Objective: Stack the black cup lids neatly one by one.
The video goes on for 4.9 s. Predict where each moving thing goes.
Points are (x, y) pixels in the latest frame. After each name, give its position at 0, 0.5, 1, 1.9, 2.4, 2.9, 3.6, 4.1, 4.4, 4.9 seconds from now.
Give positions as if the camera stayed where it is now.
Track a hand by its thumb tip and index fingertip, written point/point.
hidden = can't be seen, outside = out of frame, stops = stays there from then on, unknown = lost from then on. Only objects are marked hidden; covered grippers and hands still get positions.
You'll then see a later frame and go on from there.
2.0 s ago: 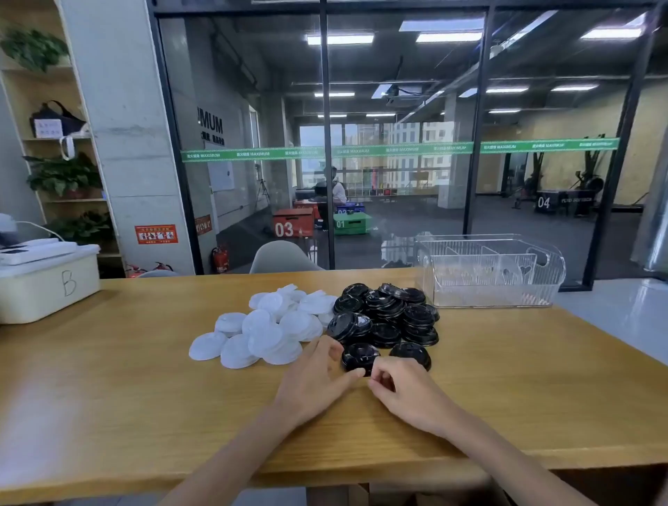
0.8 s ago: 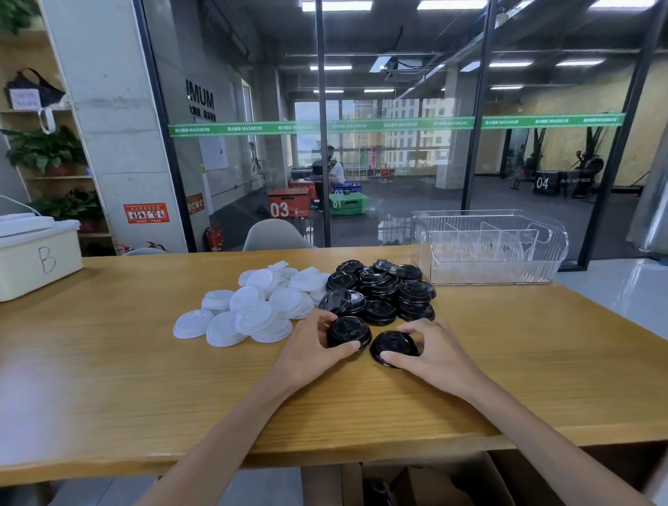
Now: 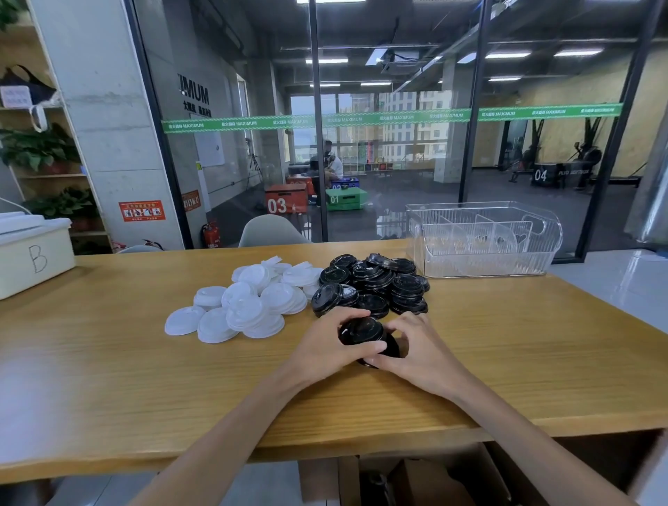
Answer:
black cup lid: (361, 331) (369, 334) (376, 343) (369, 342) (369, 341) (345, 346) (342, 349) (341, 348) (341, 350) hidden
black cup lid stack: (380, 349) (377, 350) (376, 355) (369, 353) (369, 353) (347, 356) (343, 358) stops
black cup lid: (326, 296) (326, 296) (326, 296) (326, 296) (326, 296) (326, 296) (325, 296) (332, 289) (345, 311) (341, 344)
left hand: (381, 345)/(371, 310) (368, 355)/(373, 308) (364, 365)/(373, 320) (356, 353)/(361, 323) (362, 355)/(357, 319) (349, 366)/(347, 328) (337, 371)/(336, 331) (342, 373)/(339, 330) (341, 377)/(332, 318) (341, 376)/(336, 323)
right hand: (365, 358)/(372, 335) (366, 367)/(375, 317) (380, 372)/(380, 316) (377, 365)/(385, 316) (378, 357)/(379, 326) (375, 314)/(373, 304) (323, 306)/(332, 278) (329, 307)/(345, 277) (339, 324)/(353, 293) (329, 358)/(354, 333)

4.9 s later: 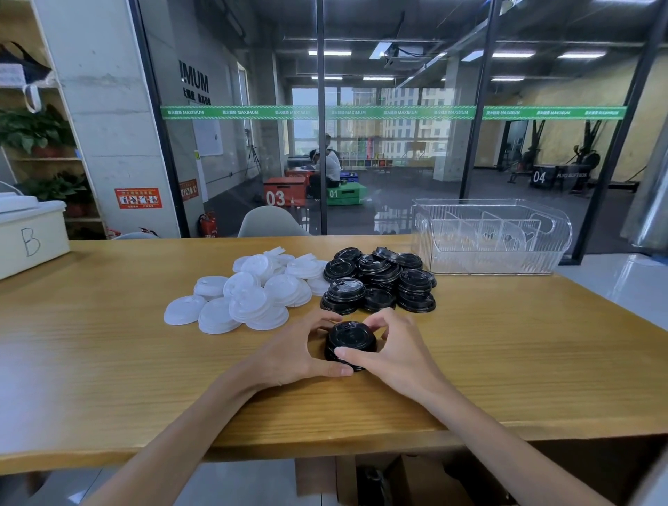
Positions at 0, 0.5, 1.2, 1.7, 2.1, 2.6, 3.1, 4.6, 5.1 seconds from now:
black cup lid: (345, 289) (345, 289) (345, 289) (346, 289) (348, 280) (353, 325) (351, 335) stops
left hand: (349, 371)/(343, 317) (347, 371)/(348, 325) (351, 368)/(347, 325) (348, 364)/(345, 328) (349, 365)/(346, 329) (348, 366)/(353, 330) (349, 369)/(351, 329) (350, 364)/(344, 321) (348, 363)/(341, 314)
right hand: (337, 353)/(363, 328) (333, 355)/(369, 334) (368, 291)/(377, 285) (341, 294)/(357, 275) (339, 292)/(363, 273) (336, 339)/(359, 318) (332, 349)/(365, 330) (365, 307)/(397, 297) (368, 309)/(401, 294)

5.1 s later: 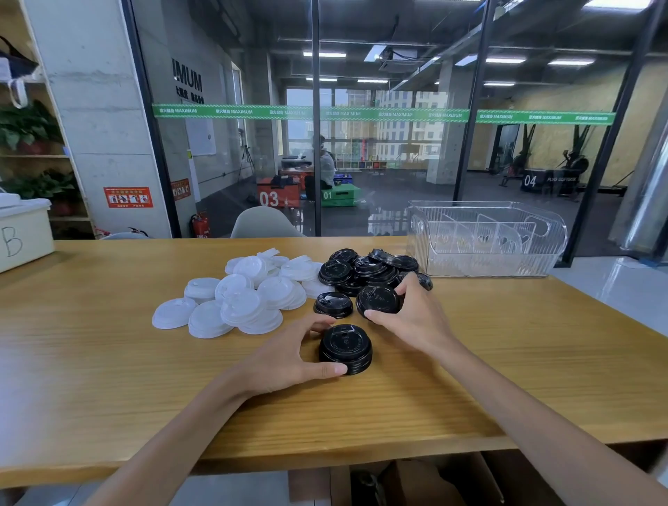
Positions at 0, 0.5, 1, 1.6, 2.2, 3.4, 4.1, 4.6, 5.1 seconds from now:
black cup lid: (378, 300) (372, 310) (361, 321) (342, 338) stops
black cup lid: (333, 305) (333, 305) (333, 305) (333, 305) (333, 305) (333, 305) (333, 308) (338, 311) (355, 296)
left hand: (344, 368)/(337, 318) (340, 373)/(337, 328) (342, 372)/(340, 327) (339, 375)/(335, 324) (343, 365)/(341, 323) (346, 360)/(351, 330) (345, 359)/(350, 332) (345, 360)/(348, 331) (345, 371)/(344, 329)
right hand: (365, 312)/(398, 297) (370, 307)/(383, 293) (366, 313)/(372, 308) (350, 326)/(360, 333) (355, 325)/(366, 339) (358, 291)/(358, 289) (336, 320)/(338, 288) (335, 322)/(339, 307) (344, 302)/(370, 285)

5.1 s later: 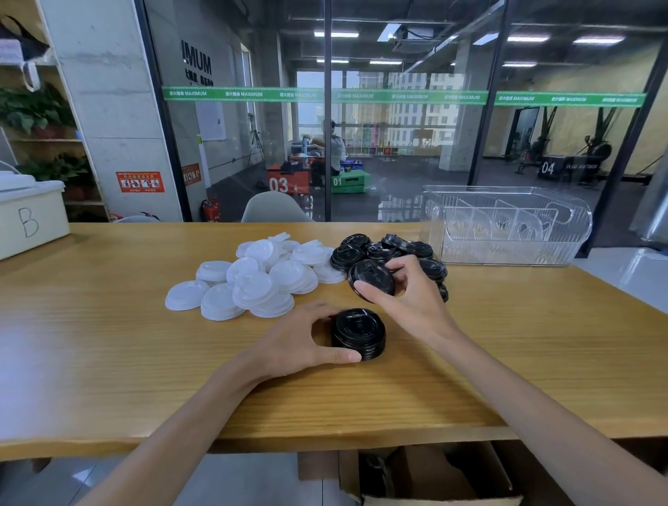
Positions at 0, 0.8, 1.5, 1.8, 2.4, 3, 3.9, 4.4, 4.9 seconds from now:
black cup lid: (371, 280) (358, 322) (357, 322) (358, 322) (358, 323) (358, 323) (358, 323) hidden hidden
black cup lid: (429, 293) (429, 293) (429, 293) (426, 292) (422, 308) (406, 315) (408, 296) (359, 315) (359, 323)
black cup lid: (429, 269) (429, 269) (429, 269) (429, 269) (433, 288) stops
left hand: (358, 356)/(357, 315) (352, 358)/(353, 312) (354, 348)/(353, 311) (354, 349)/(354, 311) (357, 349)/(355, 309) (358, 348)/(355, 310) (356, 352)/(355, 310) (358, 355)/(353, 294) (355, 356)/(356, 309)
right hand: (358, 287)/(385, 270) (330, 331)/(379, 320) (425, 266)/(434, 275) (416, 289)/(441, 297) (422, 303)/(442, 312) (421, 312)/(410, 286) (396, 310)/(417, 288) (338, 325)/(372, 311) (337, 336)/(374, 320)

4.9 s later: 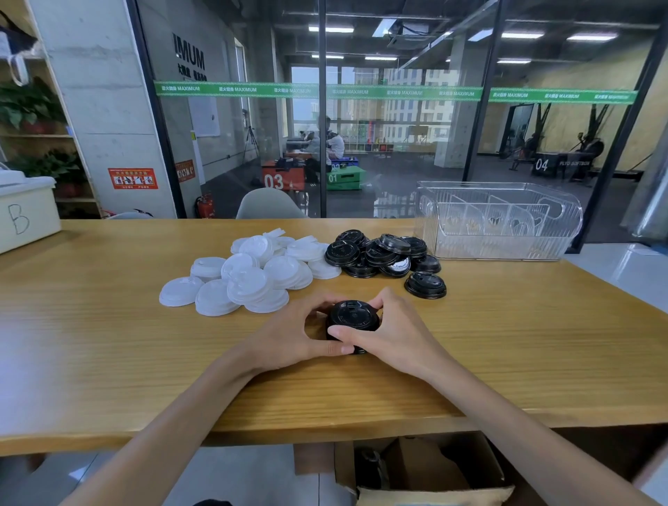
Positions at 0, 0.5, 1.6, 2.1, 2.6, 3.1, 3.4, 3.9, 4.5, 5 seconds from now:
black cup lid: (425, 285) (425, 285) (384, 287) (352, 312) (353, 315) (352, 316) (353, 315) (353, 315) hidden hidden
black cup lid: (394, 244) (394, 244) (394, 244) (394, 244) (394, 244) (394, 244) (392, 243) (393, 240) (358, 308) (354, 307)
right hand: (331, 330)/(368, 314) (381, 292)/(390, 295) (366, 293)/(397, 281) (325, 321)/(369, 306) (340, 309)/(371, 311) (393, 239)/(410, 228) (397, 246)/(412, 230) (390, 245)/(411, 227) (358, 320)/(374, 286) (344, 322)/(374, 301)

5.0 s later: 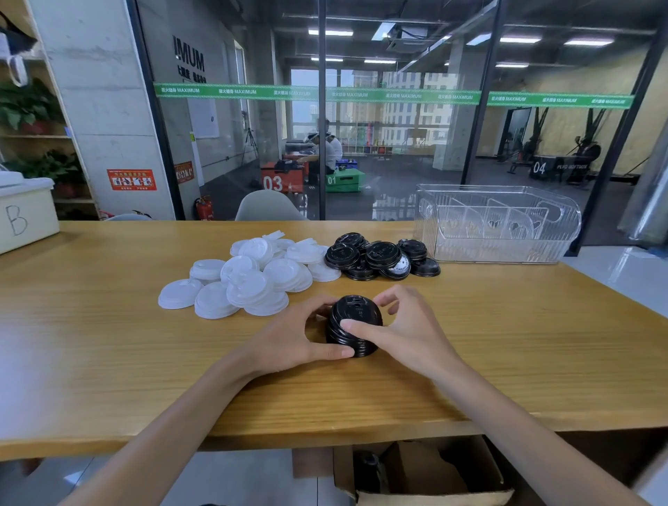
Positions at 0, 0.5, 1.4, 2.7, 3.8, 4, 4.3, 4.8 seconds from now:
black cup lid: (383, 255) (383, 255) (384, 254) (386, 301) (353, 312) stops
left hand: (350, 351)/(350, 306) (348, 349)/(356, 311) (348, 350)/(351, 302) (349, 352)/(351, 304) (352, 353)/(348, 286) (350, 351)/(357, 305) stops
right hand: (344, 325)/(374, 304) (334, 324)/(373, 311) (377, 261)/(400, 237) (390, 314)/(384, 281) (329, 319)/(373, 305) (325, 326)/(372, 307) (348, 295)/(375, 304) (389, 281)/(397, 241)

